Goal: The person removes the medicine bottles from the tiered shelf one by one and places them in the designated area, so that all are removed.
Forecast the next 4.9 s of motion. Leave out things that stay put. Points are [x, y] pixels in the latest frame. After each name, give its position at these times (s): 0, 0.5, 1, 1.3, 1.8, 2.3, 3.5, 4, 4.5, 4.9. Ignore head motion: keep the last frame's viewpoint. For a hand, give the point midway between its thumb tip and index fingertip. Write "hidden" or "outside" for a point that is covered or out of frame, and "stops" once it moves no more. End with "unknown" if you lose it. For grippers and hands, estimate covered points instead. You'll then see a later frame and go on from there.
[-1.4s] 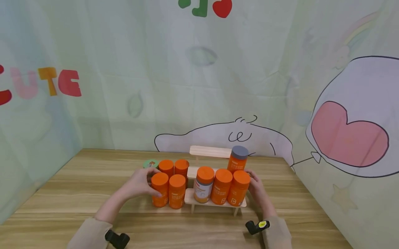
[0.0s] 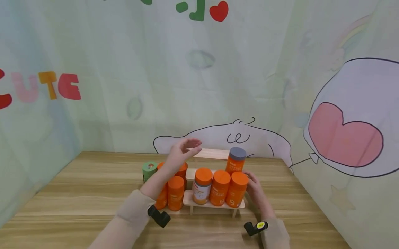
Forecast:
orange bottle with gray cap: [236, 161] [236, 161] [236, 161] [236, 161] [232, 158] [219, 150] [145, 153] [134, 169] [138, 180] [140, 186]
left hand: [194, 144] [226, 145] [232, 152] [232, 155] [226, 152] [212, 141] [139, 144] [130, 160] [135, 172] [136, 179]

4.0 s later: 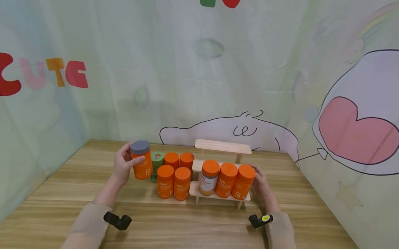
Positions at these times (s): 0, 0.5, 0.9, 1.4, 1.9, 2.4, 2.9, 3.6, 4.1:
orange bottle with gray cap: [142, 160] [145, 171] [147, 176] stops
left hand: [137, 151] [142, 162] [143, 169] [145, 172] [145, 172] [137, 159] [146, 146] [195, 153] [206, 163]

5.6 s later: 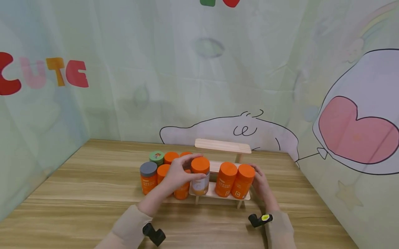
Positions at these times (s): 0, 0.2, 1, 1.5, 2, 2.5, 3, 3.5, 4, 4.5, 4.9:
white-label bottle with orange cap: [200, 176] [198, 179] [183, 193] [180, 198] stops
left hand: [197, 163] [195, 166] [181, 183] [179, 189] [179, 191] [179, 190] [180, 186] [192, 171] [209, 159] [220, 163] [222, 168]

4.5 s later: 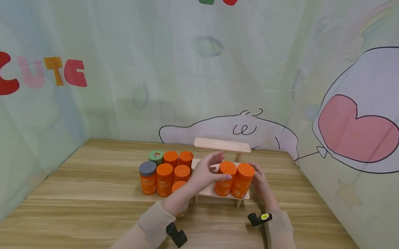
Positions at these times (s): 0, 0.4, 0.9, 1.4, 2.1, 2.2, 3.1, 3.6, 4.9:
orange medicine bottle: [225, 178] [225, 179] [224, 178] [215, 169] [191, 159] [186, 158] [162, 170] [159, 185] [162, 196]
left hand: [220, 162] [222, 167] [220, 168] [209, 157] [184, 145] [179, 145] [156, 158] [155, 175] [157, 188]

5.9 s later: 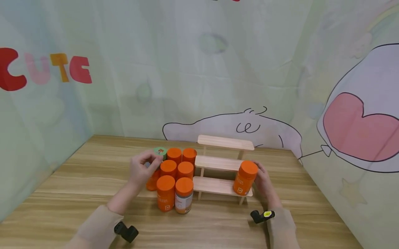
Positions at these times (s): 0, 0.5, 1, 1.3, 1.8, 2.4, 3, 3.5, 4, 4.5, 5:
orange medicine bottle: [245, 178] [245, 178] [245, 178] [245, 178] [245, 178] [245, 178] [237, 170] [218, 157] [189, 152] [161, 155] [148, 163]
left hand: [155, 160] [188, 150] [227, 154] [239, 160] [241, 166] [243, 168] [234, 158] [215, 146] [186, 141] [157, 144] [145, 154]

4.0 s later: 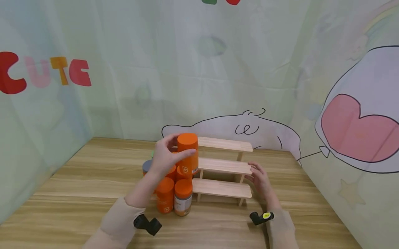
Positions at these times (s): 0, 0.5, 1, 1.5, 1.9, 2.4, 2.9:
orange medicine bottle: [188, 154] [160, 157] [147, 165] [145, 175] [147, 184] [148, 186] [149, 190]
left hand: [184, 142] [156, 146] [144, 156] [142, 168] [143, 178] [145, 181] [144, 185]

